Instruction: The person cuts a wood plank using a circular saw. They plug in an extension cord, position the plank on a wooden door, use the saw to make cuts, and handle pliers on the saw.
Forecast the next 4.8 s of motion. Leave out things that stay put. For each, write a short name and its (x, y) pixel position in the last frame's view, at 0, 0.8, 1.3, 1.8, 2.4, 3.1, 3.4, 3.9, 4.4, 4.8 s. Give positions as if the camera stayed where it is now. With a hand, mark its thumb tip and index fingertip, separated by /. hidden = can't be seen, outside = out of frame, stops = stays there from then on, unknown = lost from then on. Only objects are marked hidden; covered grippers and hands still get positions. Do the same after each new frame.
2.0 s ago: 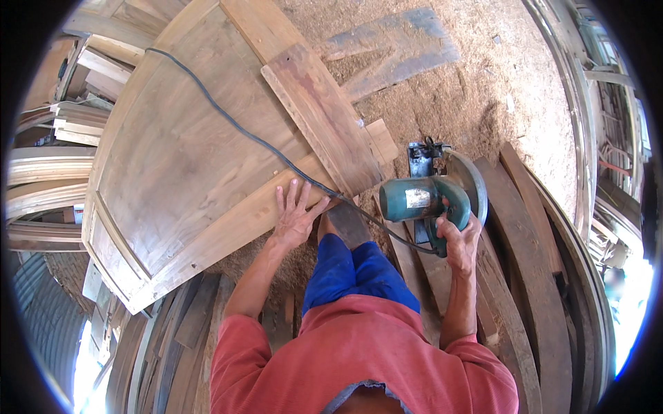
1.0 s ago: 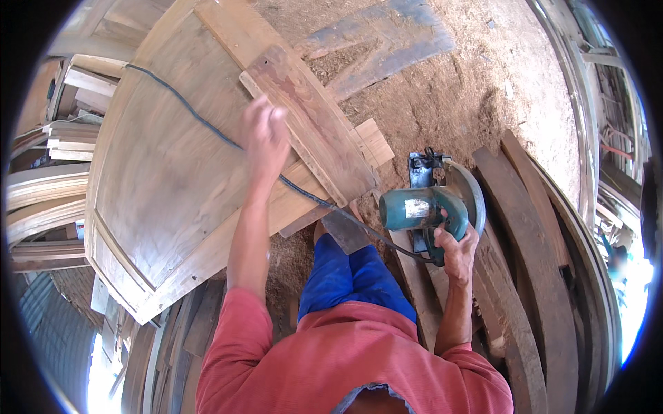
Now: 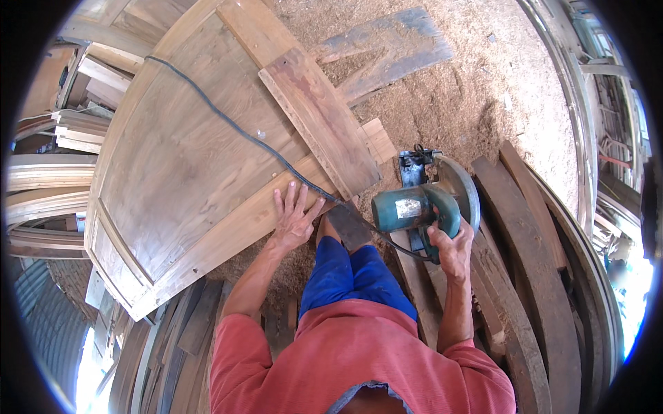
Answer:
green circular saw: (426, 206) (425, 205) (425, 205) (424, 206) (408, 204) (406, 216) (410, 221) (404, 214) (387, 212) (380, 210)
left hand: (307, 221)/(323, 199) (308, 221)/(326, 198) (308, 221)/(326, 199) (308, 222)/(326, 200) (311, 223)/(324, 198) (314, 217)/(300, 185) stops
right hand: (432, 229)/(435, 213) (430, 229)/(433, 211) (431, 228)/(435, 210) (429, 229)/(433, 213) (412, 232)/(417, 224) (407, 243)/(413, 233) (412, 250)/(417, 238) (408, 242)/(412, 228) (392, 244)/(397, 233) (385, 242)/(390, 236)

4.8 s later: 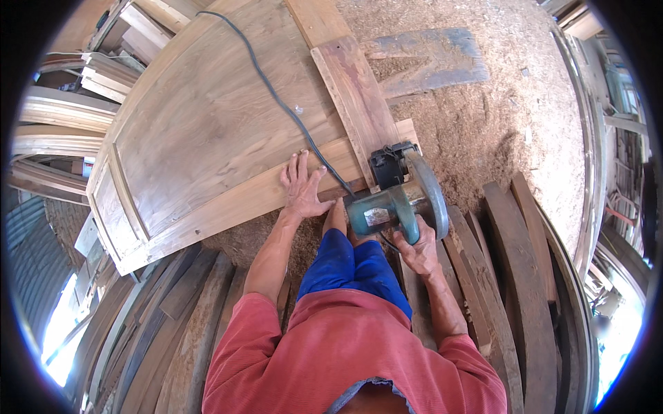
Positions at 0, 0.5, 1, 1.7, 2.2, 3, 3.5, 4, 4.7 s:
green circular saw: (398, 202) (394, 198) (392, 193) (388, 185) (387, 180) (384, 173) (382, 170) (382, 167) (417, 223)
right hand: (397, 233)/(402, 229) (393, 232)/(400, 226) (391, 228)/(397, 221) (388, 218)/(393, 214) (386, 212)/(392, 208) (383, 204)/(388, 201) (382, 202)/(387, 197) (382, 198)/(386, 194) (417, 253)/(420, 245)

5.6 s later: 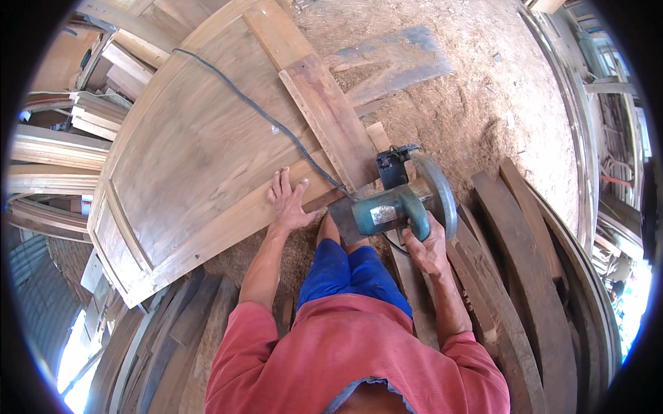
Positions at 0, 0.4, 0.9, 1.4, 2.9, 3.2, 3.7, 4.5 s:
green circular saw: (405, 203) (382, 199) (374, 197) (370, 193) (355, 169) (354, 167) (352, 163) (346, 148)
right hand: (407, 231)/(411, 224) (386, 227)/(389, 217) (377, 228)/(382, 223) (374, 225)/(378, 219) (360, 198)/(364, 189) (360, 195)/(363, 188) (355, 189)/(358, 182) (346, 172)/(348, 158)

